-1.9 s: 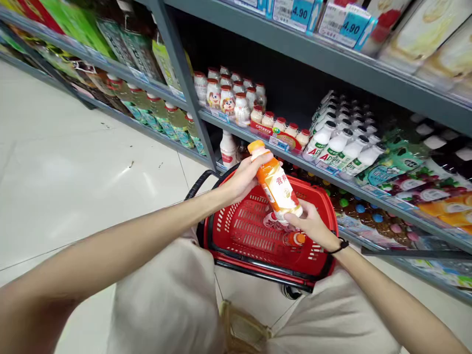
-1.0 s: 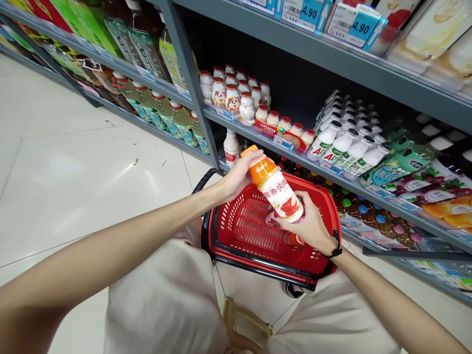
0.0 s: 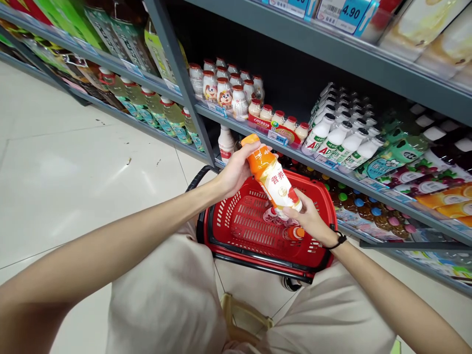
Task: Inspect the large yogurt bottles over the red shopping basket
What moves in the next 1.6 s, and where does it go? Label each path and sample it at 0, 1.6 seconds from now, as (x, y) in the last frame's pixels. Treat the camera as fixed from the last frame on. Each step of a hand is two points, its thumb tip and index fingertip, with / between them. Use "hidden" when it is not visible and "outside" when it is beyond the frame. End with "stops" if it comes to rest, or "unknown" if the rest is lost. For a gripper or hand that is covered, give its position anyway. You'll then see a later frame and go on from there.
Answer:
right hand: (281, 208)/(281, 196) (285, 206)/(268, 212)

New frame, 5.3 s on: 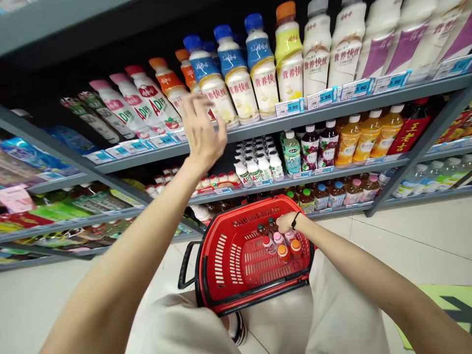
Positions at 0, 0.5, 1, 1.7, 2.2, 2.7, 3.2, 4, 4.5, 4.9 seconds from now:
large blue-capped yogurt bottle: (212, 85) (183, 86) (144, 88) (233, 228) (225, 232) (212, 229) (210, 232) (215, 235) (213, 234) (200, 230)
right hand: (275, 235)/(280, 230) (279, 233)/(284, 230) (276, 226)/(280, 228) (246, 224)/(233, 248) (238, 229)/(226, 251) (227, 234)/(224, 251) (219, 247)/(227, 250) (217, 260)/(224, 256) (216, 256)/(225, 258) (217, 252)/(219, 254)

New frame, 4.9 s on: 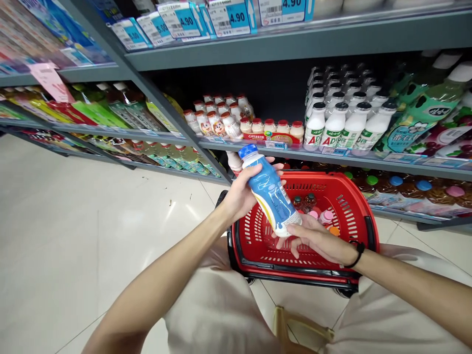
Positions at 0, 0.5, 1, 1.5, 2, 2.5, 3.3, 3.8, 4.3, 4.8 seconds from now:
large blue-capped yogurt bottle: (270, 192) (269, 199) (263, 198) (262, 204) (264, 199) (265, 201) (271, 197) (279, 201) (272, 201) (274, 200)
left hand: (263, 165)/(274, 161) (260, 165)/(265, 165) (247, 155)/(251, 162) (239, 160)/(239, 169) (237, 152)/(244, 158) (232, 152)/(241, 160) (238, 153)/(242, 162) (253, 162)/(252, 160) (249, 157)/(244, 163) (247, 161)/(246, 158)
right hand: (286, 229)/(279, 228) (285, 230)/(281, 219) (285, 233)/(280, 206) (295, 209)/(277, 216) (288, 224)/(286, 215) (284, 234)/(293, 207) (302, 205)/(294, 214) (303, 204)/(291, 226) (289, 225)/(291, 211) (301, 206)/(286, 222)

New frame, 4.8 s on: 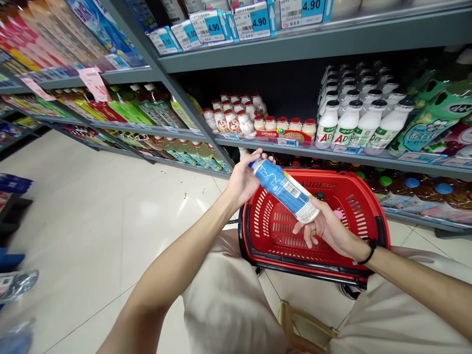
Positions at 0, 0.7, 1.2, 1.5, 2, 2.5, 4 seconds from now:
right hand: (311, 198)/(296, 214) (302, 209)/(302, 202) (307, 200)/(308, 208) (299, 214)/(303, 212) (314, 194)/(296, 213) (301, 211)/(297, 207) (317, 193)/(299, 206)

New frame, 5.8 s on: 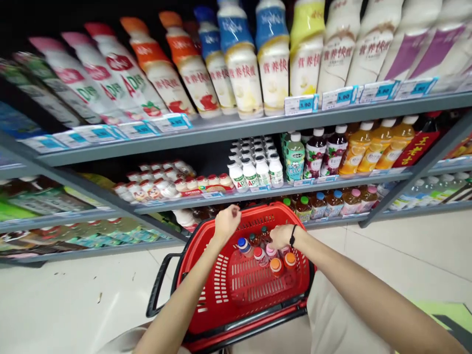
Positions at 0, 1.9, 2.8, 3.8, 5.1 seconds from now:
large blue-capped yogurt bottle: (241, 63) (221, 242) (229, 234) (229, 228) (223, 238)
left hand: (237, 213)/(239, 212) (215, 254)/(222, 239) (201, 248)/(202, 237) (186, 237)/(192, 225) (179, 237)/(190, 223)

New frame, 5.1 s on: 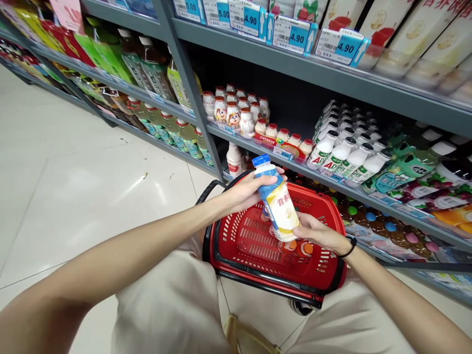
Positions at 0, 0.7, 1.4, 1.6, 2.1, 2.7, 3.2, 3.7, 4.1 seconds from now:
large blue-capped yogurt bottle: (277, 199) (276, 202) (277, 199) (277, 199) (274, 197) (274, 204) (269, 205) (271, 211) (268, 212)
left hand: (277, 180)/(281, 172) (281, 187)/(282, 179) (283, 192)/(283, 181) (283, 192)/(283, 181) (279, 181)/(279, 176) (266, 156)/(277, 178) (261, 156)/(269, 177) (271, 161)/(278, 179) (270, 163)/(275, 181)
right hand: (292, 233)/(277, 222) (279, 245)/(276, 219) (276, 231)/(285, 215) (276, 230)/(287, 217) (277, 236)/(278, 215) (272, 243)/(280, 219) (273, 245)/(272, 223) (276, 249)/(273, 237) (271, 248)/(270, 235)

